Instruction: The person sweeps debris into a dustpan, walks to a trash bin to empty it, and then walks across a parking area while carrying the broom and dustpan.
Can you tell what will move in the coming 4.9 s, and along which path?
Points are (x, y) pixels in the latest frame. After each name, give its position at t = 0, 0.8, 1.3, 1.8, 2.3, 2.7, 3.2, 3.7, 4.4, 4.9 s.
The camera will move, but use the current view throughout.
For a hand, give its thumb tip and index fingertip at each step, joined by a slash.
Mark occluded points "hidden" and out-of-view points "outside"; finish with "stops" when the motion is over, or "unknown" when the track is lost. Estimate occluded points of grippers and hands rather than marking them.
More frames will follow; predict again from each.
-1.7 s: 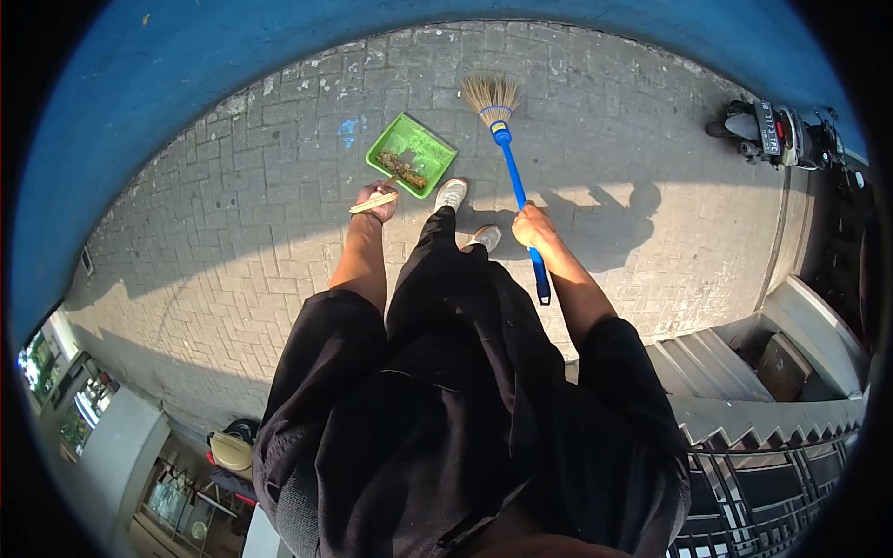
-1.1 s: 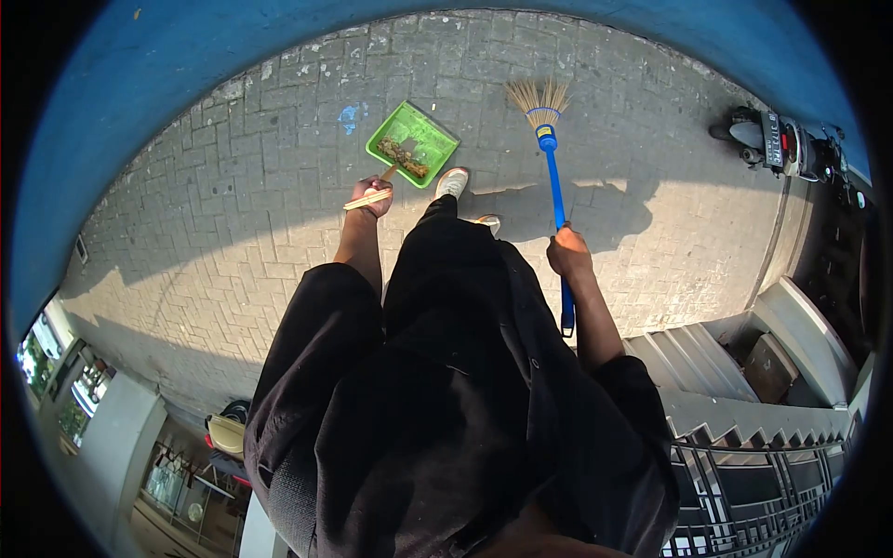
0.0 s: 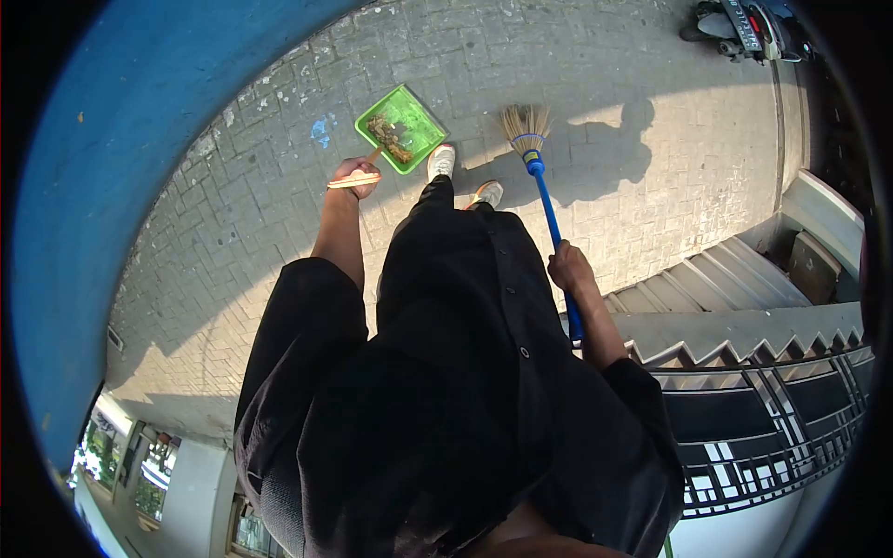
green dustpan with long orange handle: (399, 130) (423, 109) (594, 21) (711, 40) (772, 101) (793, 141) (801, 164) (807, 194) (793, 235) (783, 240)
straw broom with blue handle: (543, 191) (582, 168) (668, 128) (722, 125) (770, 150) (776, 172) (799, 199) (799, 210) (774, 236) (776, 246)
clump of dry leaves and debris: (389, 139) (414, 124) (586, 26) (707, 37) (769, 96) (791, 137) (801, 160) (808, 190) (794, 232) (785, 236)
left hand: (366, 158)/(366, 162) (405, 142)/(405, 140) (549, 29)/(547, 28) (684, 23)/(682, 20) (758, 76)/(759, 73) (786, 118)/(787, 115) (799, 149)/(800, 147) (809, 177)/(809, 174) (802, 219)/(802, 221) (789, 230)/(788, 231)
right hand: (556, 257)/(564, 253) (594, 211)/(594, 224) (682, 136)/(678, 137) (729, 134)/(729, 136) (770, 156)/(771, 153) (776, 171)/(776, 171) (796, 194)/(796, 194) (799, 205)/(798, 202) (777, 229)/(775, 228) (782, 236)/(780, 232)

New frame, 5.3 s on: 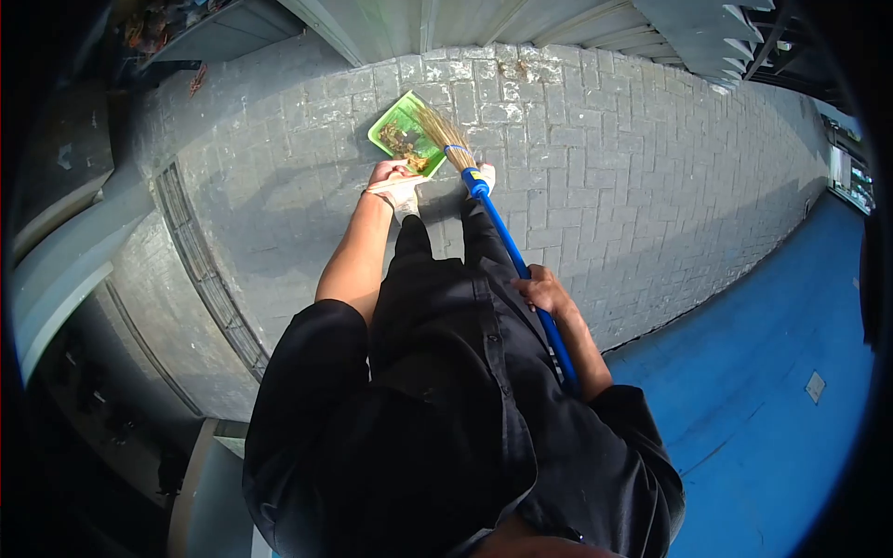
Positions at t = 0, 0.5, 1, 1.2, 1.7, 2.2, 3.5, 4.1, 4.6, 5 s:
green dustpan with long orange handle: (409, 137) (384, 144) (359, 157) (354, 162) (344, 181) (328, 238) (46, 316) hidden hidden hidden
straw broom with blue handle: (495, 216) (515, 143) (467, 208) (478, 191) (444, 246) (470, 277) (322, 308) (266, 243) (219, 248) (211, 249)
clump of dry leaves and debris: (400, 146) (375, 156) (350, 169) (347, 176) (341, 193) (328, 252) (50, 322) hidden hidden hidden
left hand: (406, 161)/(409, 158) (359, 179)/(372, 180) (334, 188)/(345, 184) (330, 196)/(343, 190) (331, 202)/(334, 203) (323, 274)/(329, 263) (106, 356)/(104, 353) (30, 267)/(30, 259) unknown
right hand: (516, 282)/(525, 287) (510, 187)/(516, 195) (499, 275)/(516, 260) (491, 244)/(505, 236) (474, 307)/(492, 301) (480, 337)/(488, 329) (300, 297)/(313, 295) (249, 258)/(262, 256) (210, 259)/(209, 262) (198, 260)/(195, 262)

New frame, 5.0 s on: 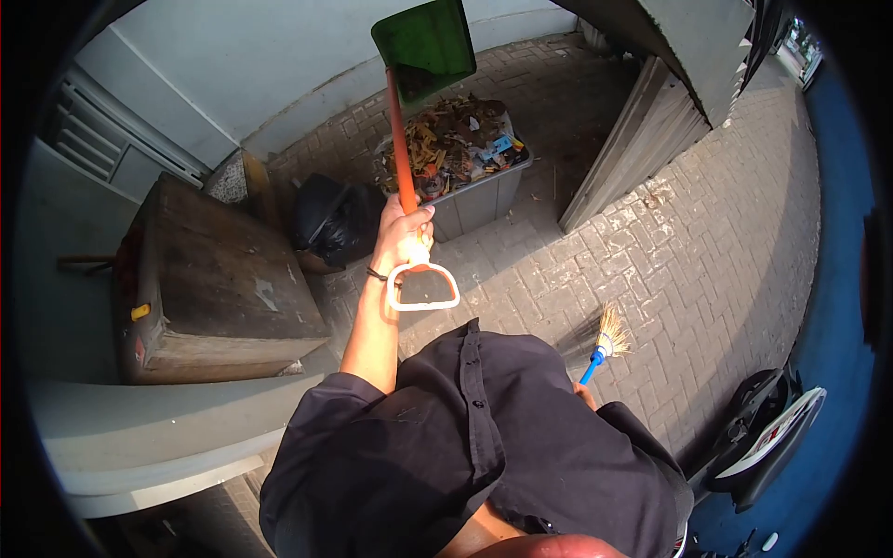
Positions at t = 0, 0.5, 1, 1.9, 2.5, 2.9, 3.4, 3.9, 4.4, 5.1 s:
green dustpan with long orange handle: (421, 53) (435, 48) (437, 66) (449, 65) (460, 68) (458, 50) (405, 32) (312, 124) (317, 221) (398, 322)
straw broom with blue handle: (592, 367) (590, 369) (589, 374) (588, 375) (587, 376) (588, 380) (589, 370) (536, 319) (549, 213) (541, 208)
left hand: (432, 209)/(417, 200) (446, 200)/(431, 190) (444, 229)/(429, 221) (435, 273)/(421, 258) (428, 291)/(414, 267) (425, 291)/(412, 266) (378, 267)/(368, 250) (303, 297)/(301, 285) (319, 330)/(326, 317) (397, 383)/(404, 376)
right hand: (568, 388)/(566, 391) (568, 396)/(565, 400) (565, 398)/(562, 405) (566, 398)/(565, 404) (569, 401)/(569, 408) (568, 403)/(568, 411) (571, 400)/(568, 410) (540, 363)/(540, 375) (556, 230)/(560, 234) (552, 224)/(552, 231)

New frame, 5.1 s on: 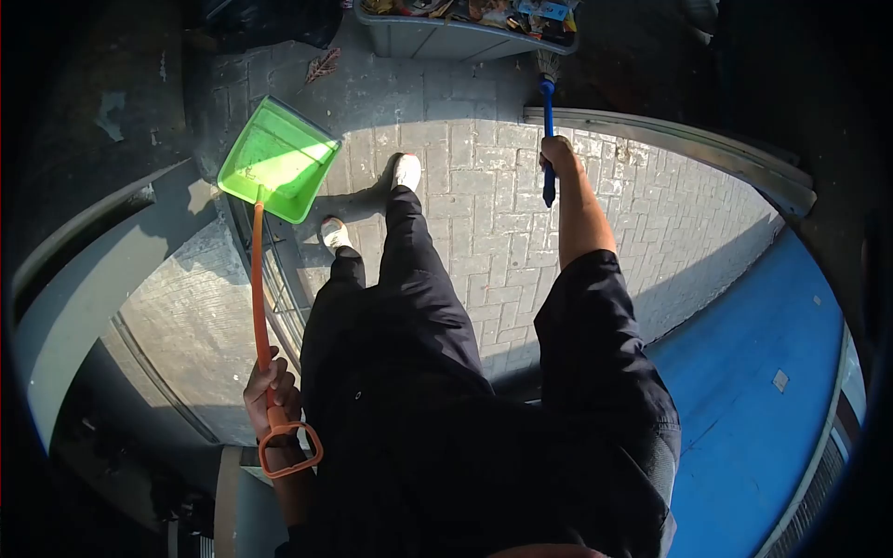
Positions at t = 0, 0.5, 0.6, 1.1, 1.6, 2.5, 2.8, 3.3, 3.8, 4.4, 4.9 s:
green dustpan with long orange handle: (279, 162) (292, 168) (294, 163) (316, 172) (341, 185) (335, 195) (335, 195) (335, 195) (335, 195) (334, 211) (331, 245)
straw broom with blue handle: (548, 119) (469, 236) (476, 244) (438, 239) (421, 271) (338, 286) (312, 182) (374, 198) (408, 144) (396, 219) (387, 351)
reddish dried leaf sprig: (322, 64) (322, 64) (322, 64) (322, 64) (322, 64) (322, 64) (296, 86) (321, 122) (343, 155) (343, 155) (334, 193)
left hand: (268, 364)/(277, 347) (255, 364)/(258, 362) (254, 361)/(256, 360) (282, 296)/(278, 303) (309, 269)/(310, 273) unknown
right hand: (547, 146)/(542, 154) (472, 282)/(469, 297) (483, 300)/(480, 316) (436, 296)/(448, 299) (435, 342)/(446, 346) (387, 354)/(407, 357) (341, 216)/(361, 219) (420, 227)/(435, 217) (460, 187)/(477, 171) (440, 265)/(450, 242) (449, 383)/(458, 366)

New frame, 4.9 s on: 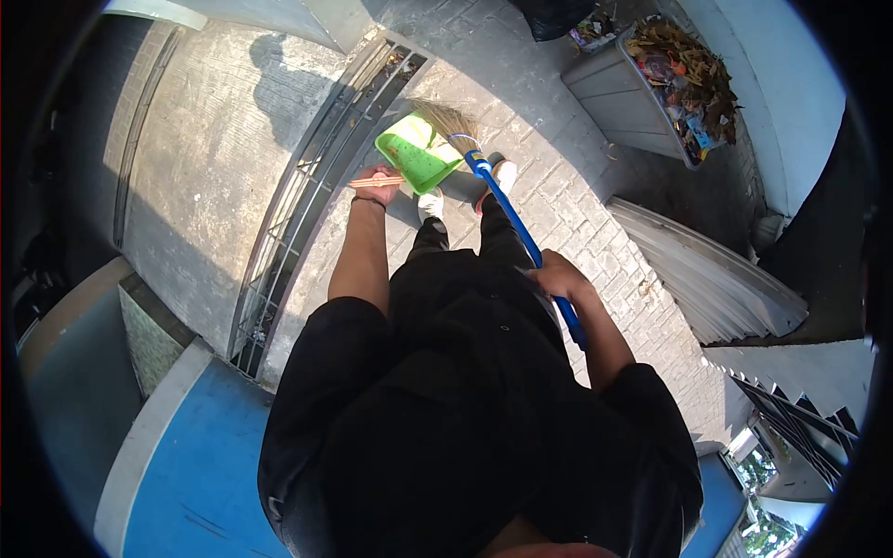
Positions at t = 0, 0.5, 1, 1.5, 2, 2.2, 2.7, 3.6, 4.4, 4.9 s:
green dustpan with long orange handle: (419, 152) (418, 151) (427, 146) (488, 138) (489, 141) (487, 142) (483, 141) (507, 53) (783, 47) (781, 101)
straw broom with blue handle: (502, 202) (508, 192) (560, 224) (667, 227) (623, 217) (636, 228) (574, 227) (577, 296) (579, 326) (573, 315)
reddish dried leaf sprig: (462, 121) (428, 139) (412, 147) (473, 134) (473, 137) (471, 137) (469, 139) (484, 56) hidden hidden
left hand: (381, 162)/(380, 167) (372, 172)/(371, 174) (418, 169)/(405, 171) (498, 141)/(488, 144) (505, 130)/(499, 132) (499, 126)/(493, 127) (498, 131)/(499, 133) (561, 199)/(550, 223) (791, 283)/(780, 290) (750, 243)/(750, 226)
right hand: (535, 271)/(545, 267) (523, 262)/(535, 252) (568, 312)/(574, 316) (648, 254)/(647, 265) (616, 278)/(619, 284) (630, 297)/(634, 305) (581, 306)/(586, 306) (554, 332)/(553, 331) (553, 360)/(551, 360) (548, 349)/(544, 348)

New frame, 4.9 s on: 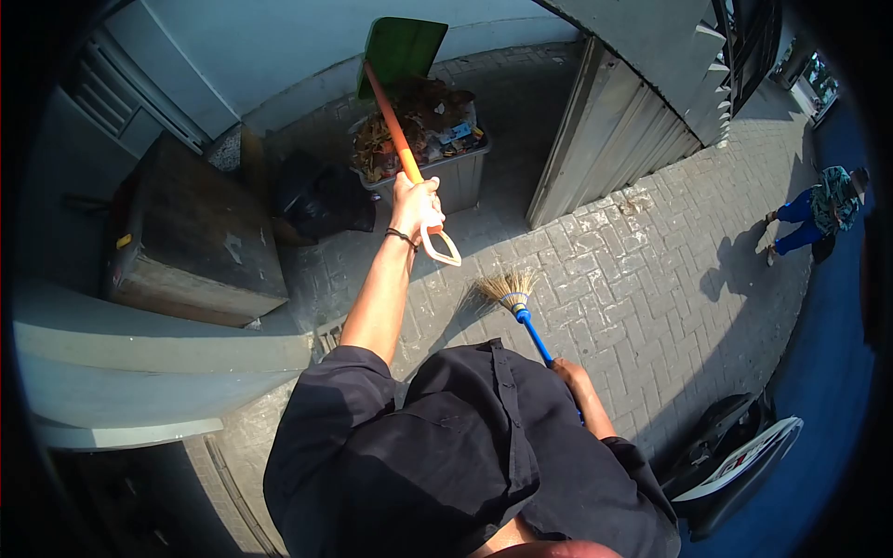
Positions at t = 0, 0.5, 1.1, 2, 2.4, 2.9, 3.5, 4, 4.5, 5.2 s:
green dustpan with long orange handle: (400, 56) (380, 35) (262, 65) (415, 300) (559, 246) (686, 195) (752, 171) (777, 165) (780, 154) (794, 143)
straw broom with blue handle: (534, 336) (525, 334) (502, 334) (550, 314) (628, 265) (721, 219) (773, 220) (791, 213) (807, 184) (815, 175)
left hand: (438, 179)/(422, 180) (417, 198)/(402, 196) (319, 217)/(315, 218) (379, 335)/(372, 342) (515, 279)/(507, 280) (667, 206)/(664, 203) (740, 165)/(737, 160) (769, 159)/(769, 159) (778, 153)/(780, 160) (794, 144)/(794, 144)
right hand: (550, 372)/(554, 374) (540, 374)/(547, 376) (507, 375)/(512, 378) (552, 347)/(554, 360) (630, 279)/(628, 286) (718, 224)/(719, 229) (772, 222)/(772, 224) (790, 211)/(790, 213) (813, 192)/(810, 190) (817, 176)/(818, 176)

